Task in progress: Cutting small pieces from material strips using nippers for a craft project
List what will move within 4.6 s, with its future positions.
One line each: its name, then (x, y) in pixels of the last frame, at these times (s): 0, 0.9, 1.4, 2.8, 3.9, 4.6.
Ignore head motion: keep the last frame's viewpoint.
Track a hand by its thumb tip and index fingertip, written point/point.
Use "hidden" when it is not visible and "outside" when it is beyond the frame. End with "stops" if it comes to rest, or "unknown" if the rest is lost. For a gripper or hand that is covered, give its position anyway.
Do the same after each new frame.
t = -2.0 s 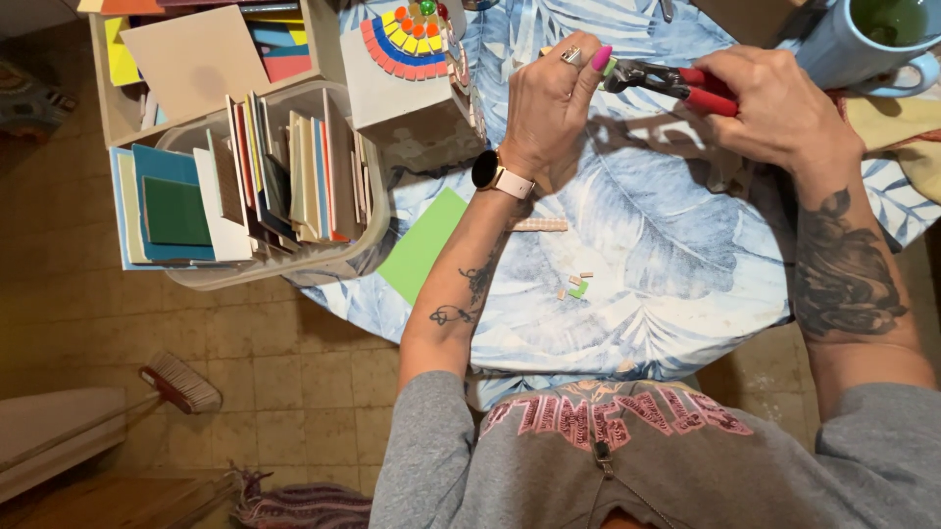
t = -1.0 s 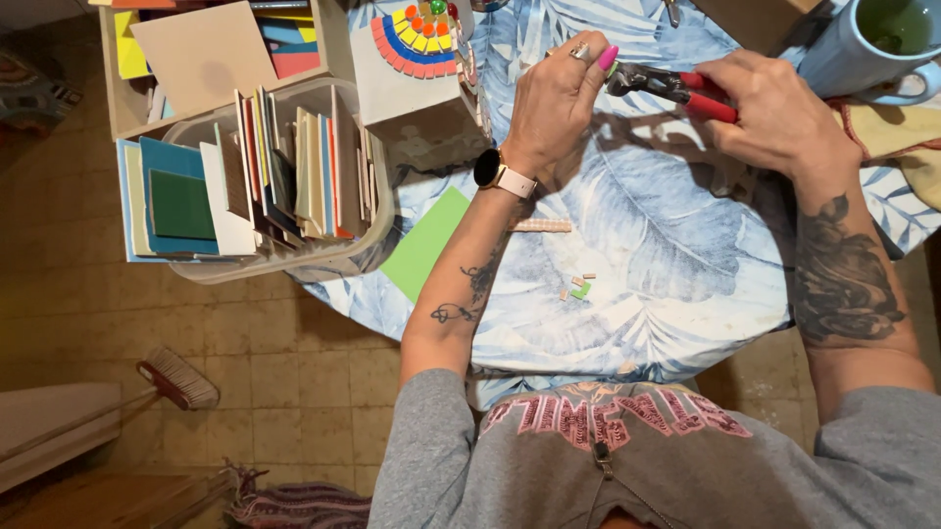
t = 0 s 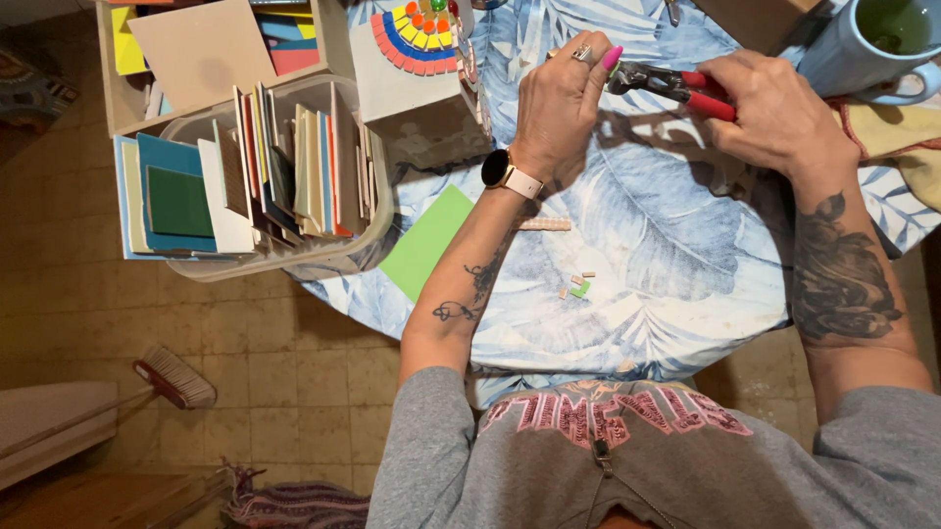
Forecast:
red-handled tile nippers: (666, 84) (661, 79) (694, 46) (695, 160) (652, 177) (692, 79)
green tile strip with beige back: (543, 223) (543, 223) (543, 223) (558, 217) (565, 190) (617, 72)
left hand: (612, 54)/(596, 77) (599, 54)/(589, 71) (601, 52)/(583, 95) (531, 227)/(543, 211) (569, 197)/(569, 183) (614, 79)/(593, 93)
right hand: (713, 114)/(702, 77) (685, 107)/(690, 72) (725, 90)/(710, 51) (691, 202)/(691, 198) (715, 199)/(693, 151) (753, 110)/(731, 54)

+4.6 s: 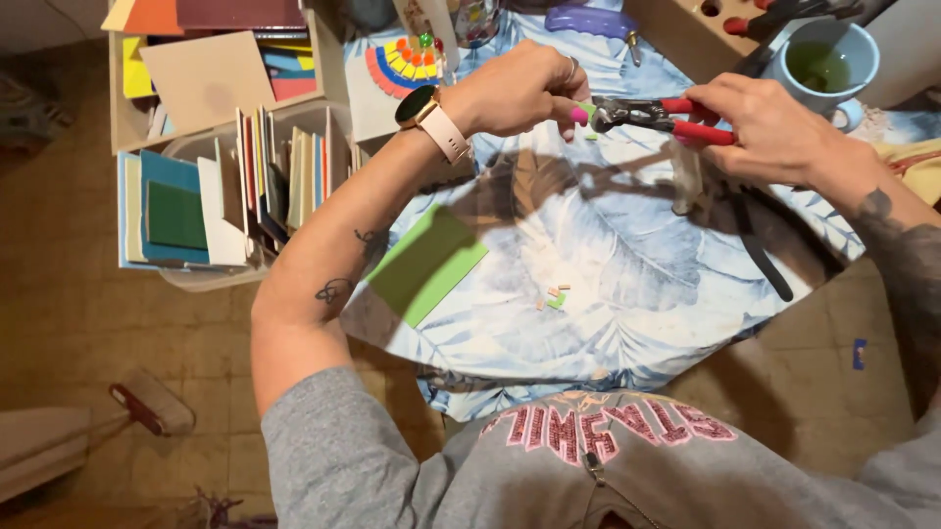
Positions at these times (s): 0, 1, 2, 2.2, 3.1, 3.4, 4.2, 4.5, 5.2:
red-handled tile nippers: (654, 116) (651, 113) (657, 111) (659, 110) (610, 196) (595, 217) (600, 223) stops
green tile strip with beige back: (585, 109) (582, 104) (591, 101) (593, 98) (531, 232) (521, 245) (527, 247) stops
left hand: (583, 114)/(565, 126) (576, 108)/(564, 112) (587, 104)/(573, 108) (590, 101)/(572, 107) (535, 232)/(532, 237) (525, 245)/(515, 262) (532, 249)/(519, 266) stops
right hand: (708, 144)/(687, 96) (688, 137)/(679, 103) (695, 136)/(682, 104) (695, 132)/(696, 116) (660, 220)/(646, 194) (641, 235)/(628, 207) (653, 238)/(637, 214) (656, 238)/(639, 212) (655, 244)/(647, 225)

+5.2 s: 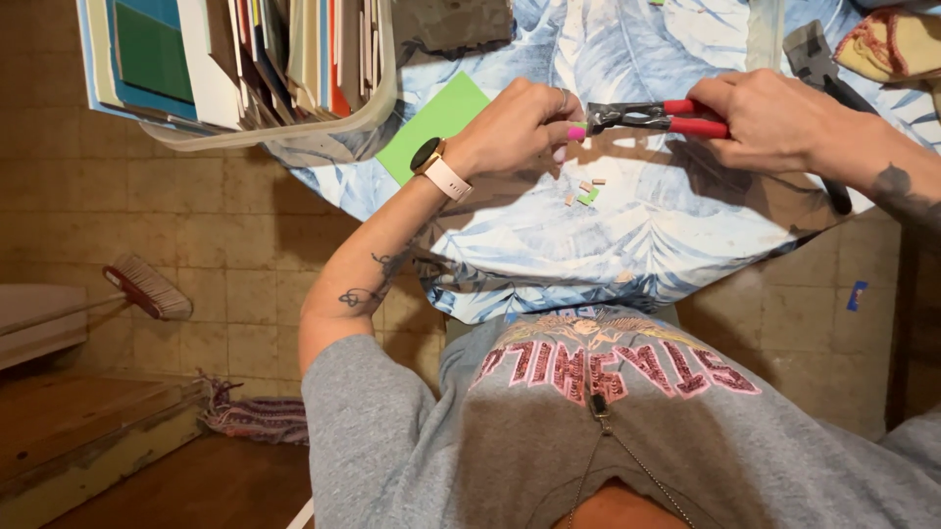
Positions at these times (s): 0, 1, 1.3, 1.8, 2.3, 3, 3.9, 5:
right hand: (714, 139)/(707, 117) (711, 136)/(707, 105) (714, 134)/(703, 99) (720, 138)/(699, 99) (717, 137)/(713, 114) (719, 143)/(711, 118) (715, 141)/(707, 121) (714, 134)/(697, 105)

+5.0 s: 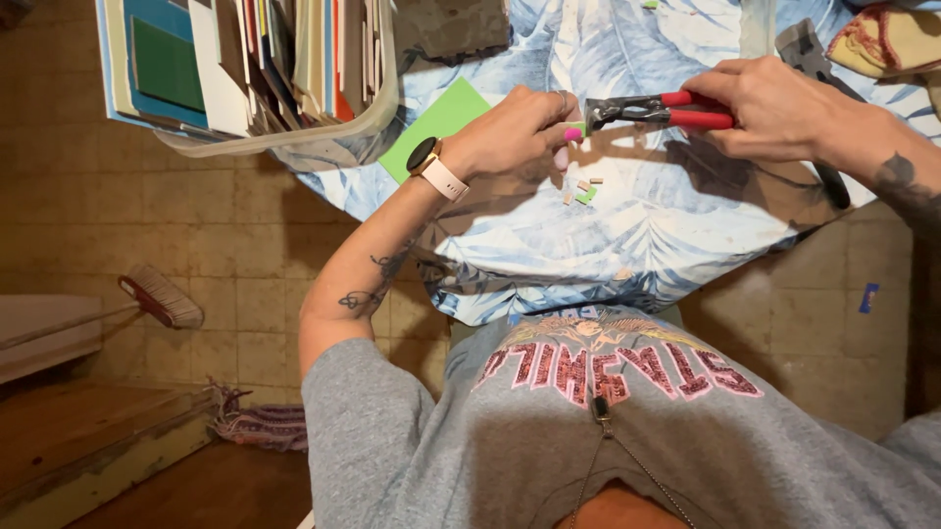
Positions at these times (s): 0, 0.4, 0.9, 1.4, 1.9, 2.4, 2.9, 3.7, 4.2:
right hand: (711, 130)/(694, 102) (712, 132)/(694, 104) (710, 136)/(706, 119) (695, 130)/(703, 115) (708, 125)/(705, 95) (707, 128)/(693, 97) (708, 130)/(696, 103) (707, 132)/(703, 117) (687, 136)/(703, 123)

